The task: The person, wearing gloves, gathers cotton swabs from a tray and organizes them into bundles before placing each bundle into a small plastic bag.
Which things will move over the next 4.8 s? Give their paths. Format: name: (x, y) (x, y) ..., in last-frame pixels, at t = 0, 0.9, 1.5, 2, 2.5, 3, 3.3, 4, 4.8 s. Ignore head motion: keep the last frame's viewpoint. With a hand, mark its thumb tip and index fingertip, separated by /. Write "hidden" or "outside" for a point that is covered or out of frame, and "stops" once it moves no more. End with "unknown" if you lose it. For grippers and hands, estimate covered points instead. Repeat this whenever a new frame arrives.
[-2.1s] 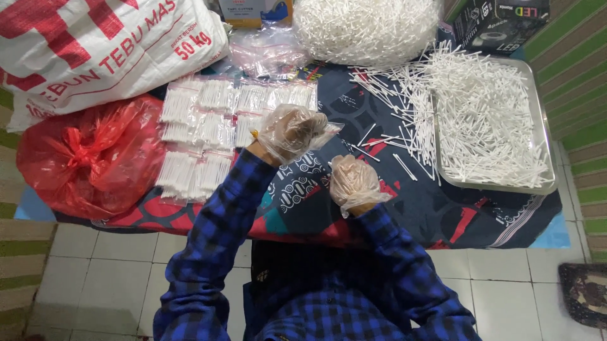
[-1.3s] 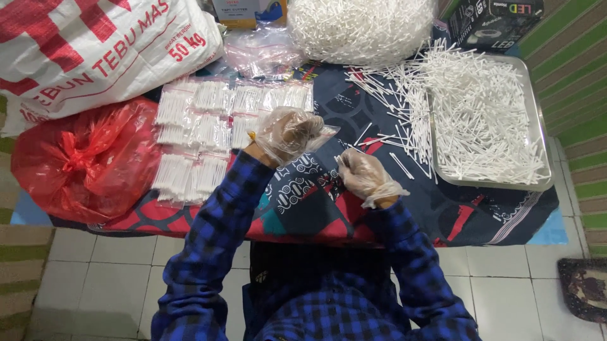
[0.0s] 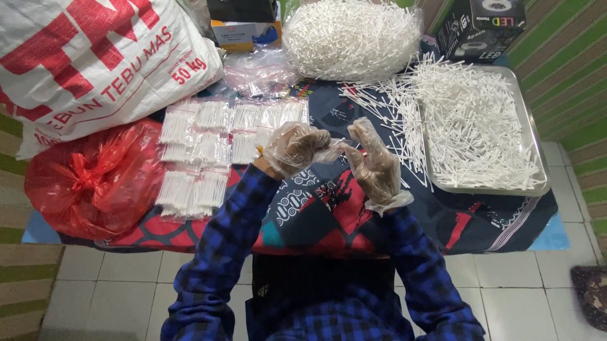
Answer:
small zip bag of cotton swabs: (328, 151) (331, 126) (329, 120) (331, 119) (328, 126) (326, 124) (333, 120) (337, 119) (330, 119)
left hand: (319, 146)/(323, 136) (327, 129)/(335, 118) (328, 129)/(320, 98) (332, 128)/(326, 99) (338, 126)/(332, 104) (330, 123)/(322, 97) (326, 130)/(317, 101) (337, 128)/(333, 111) (339, 137)/(332, 122)
right hand: (347, 147)/(353, 127) (335, 136)/(332, 129) (330, 129)/(329, 121) (333, 126)/(331, 119) (326, 130)/(325, 123) (330, 135)/(331, 126) (332, 126)/(334, 116) (327, 127)/(330, 117) (333, 134)/(336, 120)

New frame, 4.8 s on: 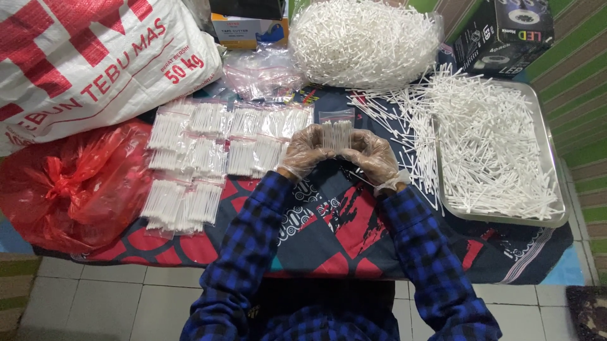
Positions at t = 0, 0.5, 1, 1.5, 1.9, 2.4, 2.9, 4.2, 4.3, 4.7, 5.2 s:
small zip bag of cotton swabs: (336, 134) (336, 140) (336, 150) (338, 144) (338, 144) (336, 139) (340, 148) (333, 148) (333, 152) (329, 148) (330, 157)
left hand: (345, 153)/(338, 136) (337, 147)/(337, 142) (337, 148)/(336, 145) (338, 143)/(339, 136) (339, 148)/(341, 141) (337, 153)/(333, 139) (335, 151)/(333, 145) (338, 139)/(336, 134) (338, 138)/(336, 133) (326, 135)/(323, 133) (332, 142)/(330, 139)
right hand: (339, 152)/(343, 136) (337, 149)/(340, 141) (340, 148)/(340, 141) (339, 150)/(339, 137) (329, 152)/(327, 139) (338, 154)/(341, 144) (337, 146)/(339, 138) (336, 148)/(334, 140) (335, 148)/(333, 142) (327, 161)/(330, 152) (330, 148)/(330, 144)

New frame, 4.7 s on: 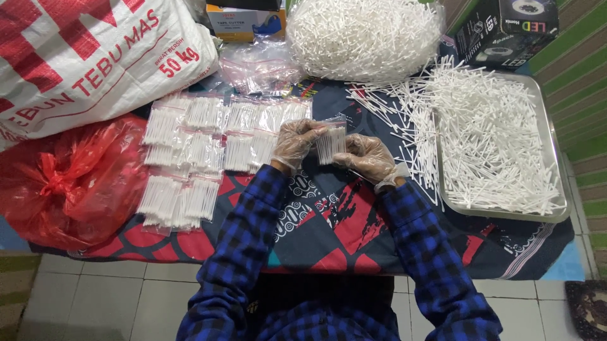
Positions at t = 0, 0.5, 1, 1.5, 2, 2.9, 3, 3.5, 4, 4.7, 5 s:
small zip bag of cotton swabs: (331, 143) (333, 152) (334, 160) (336, 164) (346, 174) (289, 151) stops
left hand: (328, 130)/(325, 128) (334, 137)/(332, 134) (339, 141)/(336, 139) (336, 138)/(336, 137) (350, 148)/(350, 149) (283, 121)/(285, 119) (281, 125)/(282, 123) (276, 133)/(269, 129) (229, 123)/(246, 127) (281, 154)/(270, 126) (280, 153)/(270, 125)
right hand: (329, 157)/(332, 148) (333, 144)/(332, 139) (344, 141)/(343, 144) (347, 144)/(346, 147) (356, 148)/(353, 149) (300, 139)/(305, 131) (298, 141)/(305, 133) (290, 175)/(290, 156) (285, 173)/(296, 165) (276, 171)/(297, 168) (276, 172)/(292, 164)

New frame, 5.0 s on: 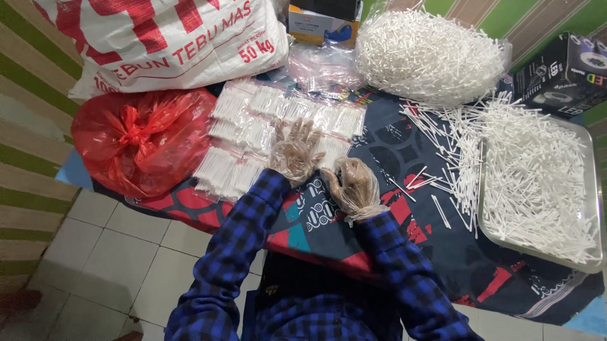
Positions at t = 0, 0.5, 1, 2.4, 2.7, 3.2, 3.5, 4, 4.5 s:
handful of loose cotton swabs: hidden hidden hidden (537, 137) (530, 136) (539, 139) (513, 143) (460, 140) (462, 125)
left hand: (323, 155)/(321, 128) (247, 132)/(263, 114) (247, 133)/(264, 112) (474, 166)/(482, 148) (488, 167)/(490, 151) (469, 164)/(474, 147) (456, 145)/(451, 132) (423, 144)/(423, 132) (410, 149)/(417, 140)
right hand: (323, 171)/(340, 167) (322, 168)/(336, 164) (324, 163)/(337, 157) (499, 165)/(521, 129) (496, 165)/(513, 129) (518, 153)/(532, 133) (494, 138)/(509, 134) (432, 165)/(446, 132) (461, 143)/(467, 150)

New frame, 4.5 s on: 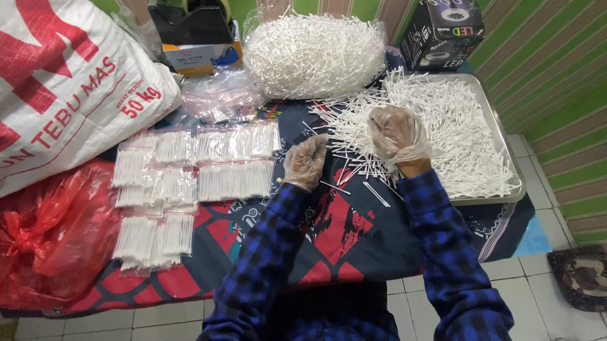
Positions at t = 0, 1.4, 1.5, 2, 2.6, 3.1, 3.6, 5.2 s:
small bundle of cotton swabs: hidden hidden hidden hidden (314, 144) (316, 141) (303, 141) (301, 140)
left hand: (324, 146)/(327, 137) (302, 132)/(305, 125) (302, 132)/(305, 125) (321, 137)/(316, 125) (323, 149)/(325, 141) (320, 144)/(319, 140) (309, 138)/(307, 135) (307, 137)/(306, 134)
right hand: (367, 125)/(374, 130) (344, 136)/(344, 130) (342, 135)/(345, 129) (347, 119)/(349, 115) (319, 135)/(318, 128) (337, 141)/(333, 135) (338, 147)/(342, 148) (332, 143)/(337, 143)

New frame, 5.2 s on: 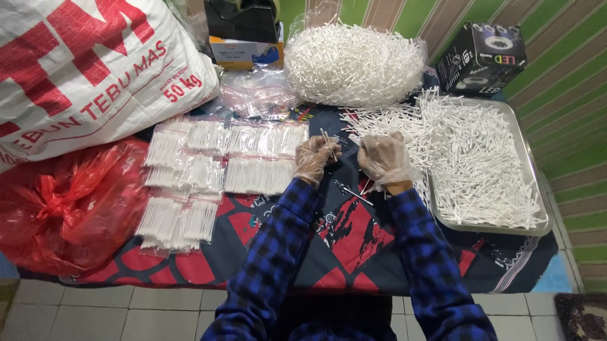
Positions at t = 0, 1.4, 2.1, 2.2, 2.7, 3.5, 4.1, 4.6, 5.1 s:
small bundle of cotton swabs: (329, 145) (328, 141) (330, 141) (329, 138) (326, 142) (330, 148) (330, 146) (344, 152) (349, 154)
left hand: (336, 142)/(334, 140) (336, 135)/(331, 135) (337, 136)/(333, 133) (336, 135)/(332, 132) (339, 132)/(336, 130) (336, 141)/(334, 137) (339, 143)/(335, 137) (352, 156)/(354, 149) (349, 160)/(355, 150)
right hand: (359, 151)/(364, 152) (350, 151)/(350, 152) (347, 152)/(344, 147) (350, 151)/(346, 146) (356, 147)/(355, 146) (358, 154)/(359, 155) (350, 154)/(348, 154) (358, 144)/(356, 134) (357, 148)/(356, 125)

